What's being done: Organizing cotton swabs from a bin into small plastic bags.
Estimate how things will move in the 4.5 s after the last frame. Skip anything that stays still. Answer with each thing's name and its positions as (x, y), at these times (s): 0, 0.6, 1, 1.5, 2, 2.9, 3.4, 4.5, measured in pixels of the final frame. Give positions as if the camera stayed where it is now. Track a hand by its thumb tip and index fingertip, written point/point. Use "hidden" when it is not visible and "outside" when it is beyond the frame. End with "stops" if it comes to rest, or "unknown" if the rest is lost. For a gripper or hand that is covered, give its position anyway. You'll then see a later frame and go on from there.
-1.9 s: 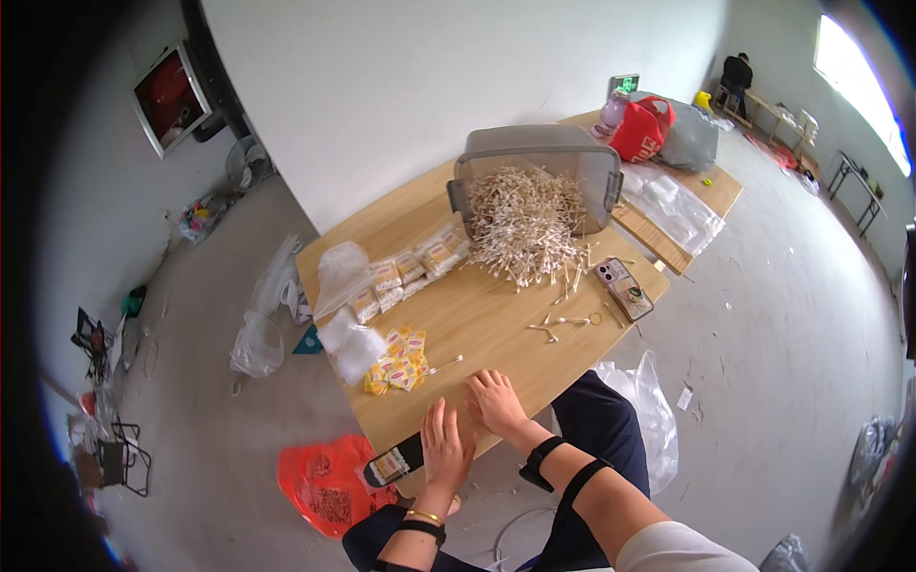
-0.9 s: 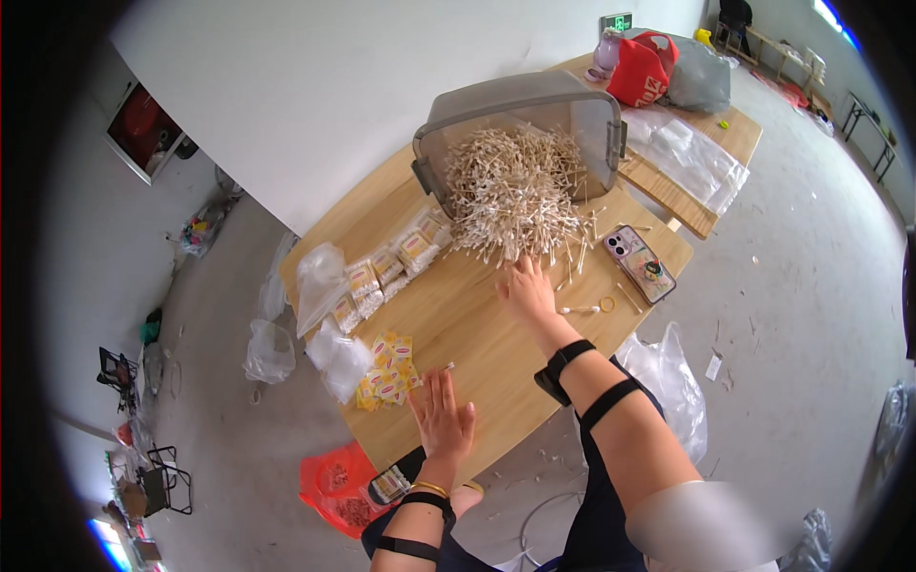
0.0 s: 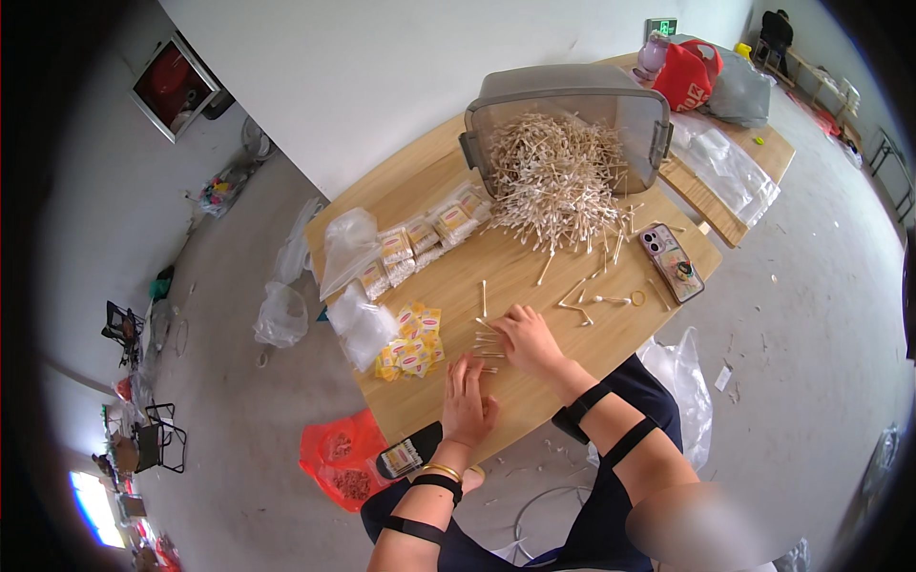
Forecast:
bunch of cotton swabs: (488, 343) (482, 363) (491, 375) (491, 379) (488, 385) (482, 391) (478, 391) (486, 387)
left hand: (490, 396)/(479, 361) (490, 393)/(478, 354) (494, 392)/(481, 352) (504, 396)/(482, 357) (504, 410)/(475, 372) stops
right hand: (504, 341)/(495, 329) (485, 327)/(476, 323) (517, 353)/(504, 348) (527, 381)/(521, 365) (520, 374)/(515, 359) (487, 343)/(498, 318) (564, 287)/(562, 279) (548, 275)/(545, 269)

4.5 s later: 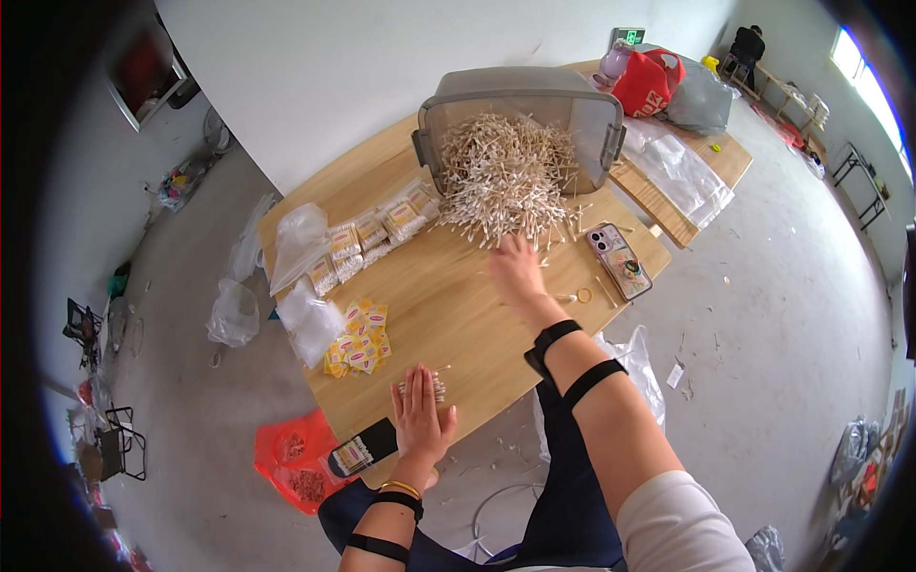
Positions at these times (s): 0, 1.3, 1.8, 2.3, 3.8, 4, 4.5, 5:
bunch of cotton swabs: (432, 385) (430, 382) (428, 380) (426, 377) (414, 392) (412, 393) (420, 387) (413, 399)
left hand: (450, 410)/(423, 370) (455, 408)/(420, 370) (453, 407)/(419, 368) (454, 401)/(414, 363) (420, 410)/(379, 381) (432, 406)/(387, 377) (435, 406)/(402, 374) (323, 458)/(312, 452)
right hand: (493, 274)/(490, 267) (438, 348)/(430, 346) (415, 369)/(407, 358) (466, 356)/(464, 340) (427, 414)/(429, 368) (422, 412)/(422, 365) (420, 410)/(421, 364) (418, 420)/(414, 371)

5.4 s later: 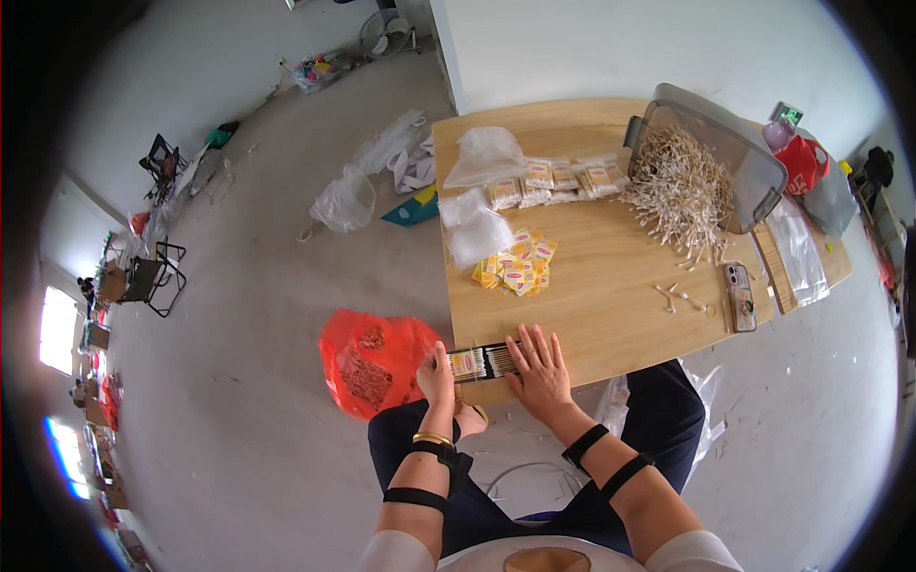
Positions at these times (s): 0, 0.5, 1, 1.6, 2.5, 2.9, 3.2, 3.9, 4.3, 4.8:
bunch of cotton swabs: hidden hidden hidden hidden (657, 213) (629, 238) (588, 272) (570, 282) (559, 318) (556, 319)
left hand: (439, 341)/(445, 365) (440, 338)/(450, 363) (440, 344)/(447, 362) (442, 344)/(428, 336) (547, 384)/(549, 344) stops
right hand: (507, 376)/(510, 338) (472, 388)/(483, 338) (477, 387)/(496, 336) (506, 369)/(506, 331) (636, 218)/(646, 202) (622, 241)/(621, 230) (602, 301)/(602, 284) (577, 292)/(569, 273) (570, 317)/(572, 315) (573, 322)/(574, 314)

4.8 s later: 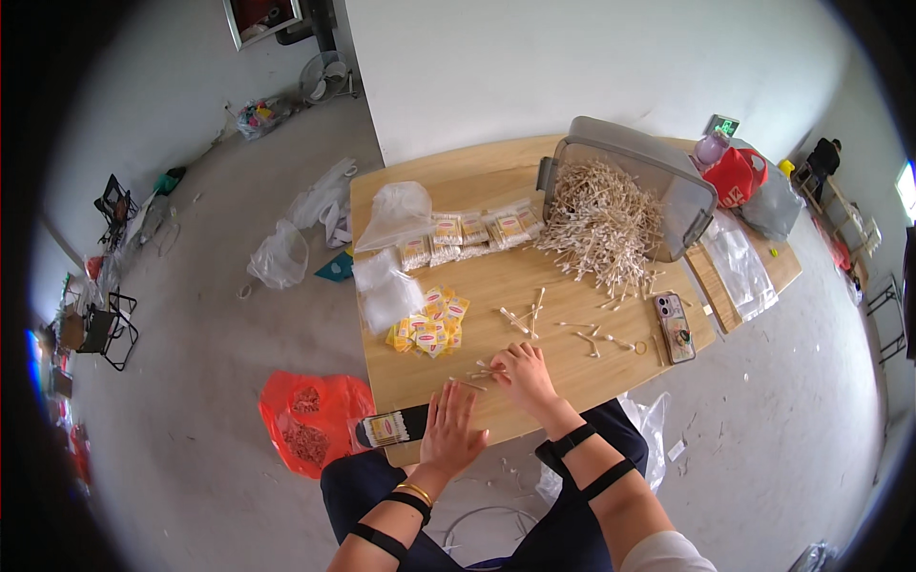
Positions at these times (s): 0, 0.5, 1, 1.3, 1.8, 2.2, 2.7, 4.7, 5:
bunch of cotton swabs: (478, 375) (479, 379) (497, 381) (496, 384) (495, 383) (499, 382) (489, 384) (476, 406) (471, 403)
left hand: (483, 432)/(473, 392) (497, 422)/(485, 381) (497, 409)/(486, 369) (495, 408)/(479, 367) (493, 409)/(478, 368) (495, 409)/(483, 365) (491, 410)/(477, 369) (484, 453)/(474, 406) (481, 458)/(474, 413)
right hand: (497, 375)/(497, 367) (494, 365)/(493, 355) (506, 347)/(507, 335) (514, 333)/(527, 317) (505, 363)/(503, 357) (549, 319)/(550, 315) (525, 359)/(520, 354) (516, 368)/(520, 360) (516, 367)/(519, 359)

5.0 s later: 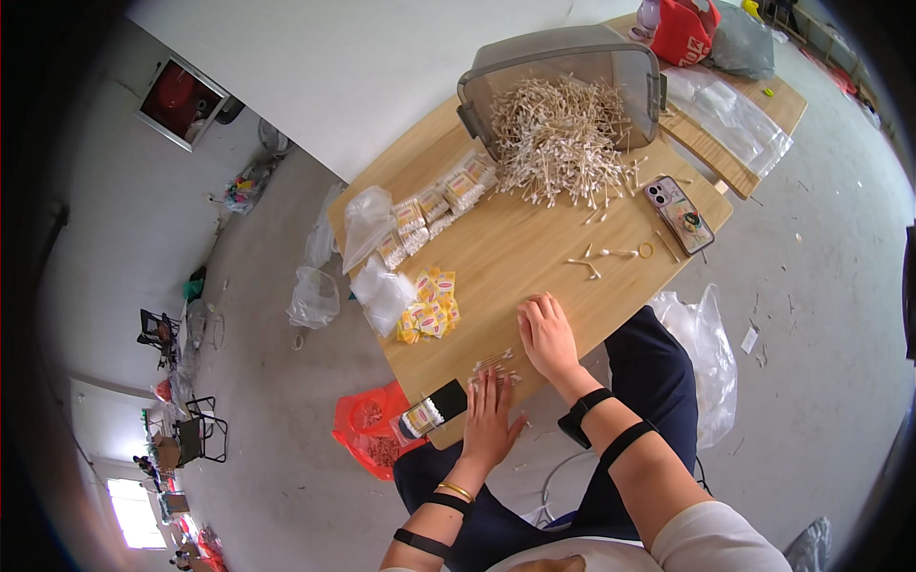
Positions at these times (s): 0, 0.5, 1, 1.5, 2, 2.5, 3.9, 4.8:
bunch of cotton swabs: (495, 368) (501, 371) (500, 363) (498, 355) (500, 350) hidden (486, 354) (481, 359)

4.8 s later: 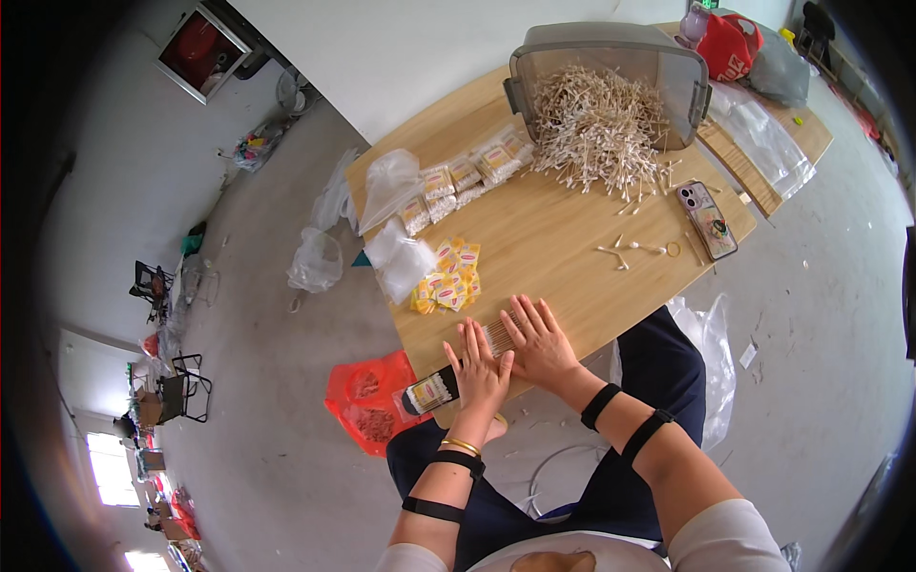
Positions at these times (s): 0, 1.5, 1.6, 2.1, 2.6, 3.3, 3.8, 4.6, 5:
bunch of cotton swabs: (497, 337) hidden (512, 334) (506, 340) (506, 343) (516, 343) (518, 342) (506, 342) (505, 340)
right hand: (503, 359)/(506, 312) (535, 324)/(540, 272) (526, 345)/(521, 297) (517, 363)/(513, 317) (518, 363)/(513, 317) (524, 365)/(512, 317) (523, 359)/(514, 316) (517, 364)/(512, 317) (512, 362)/(510, 315)

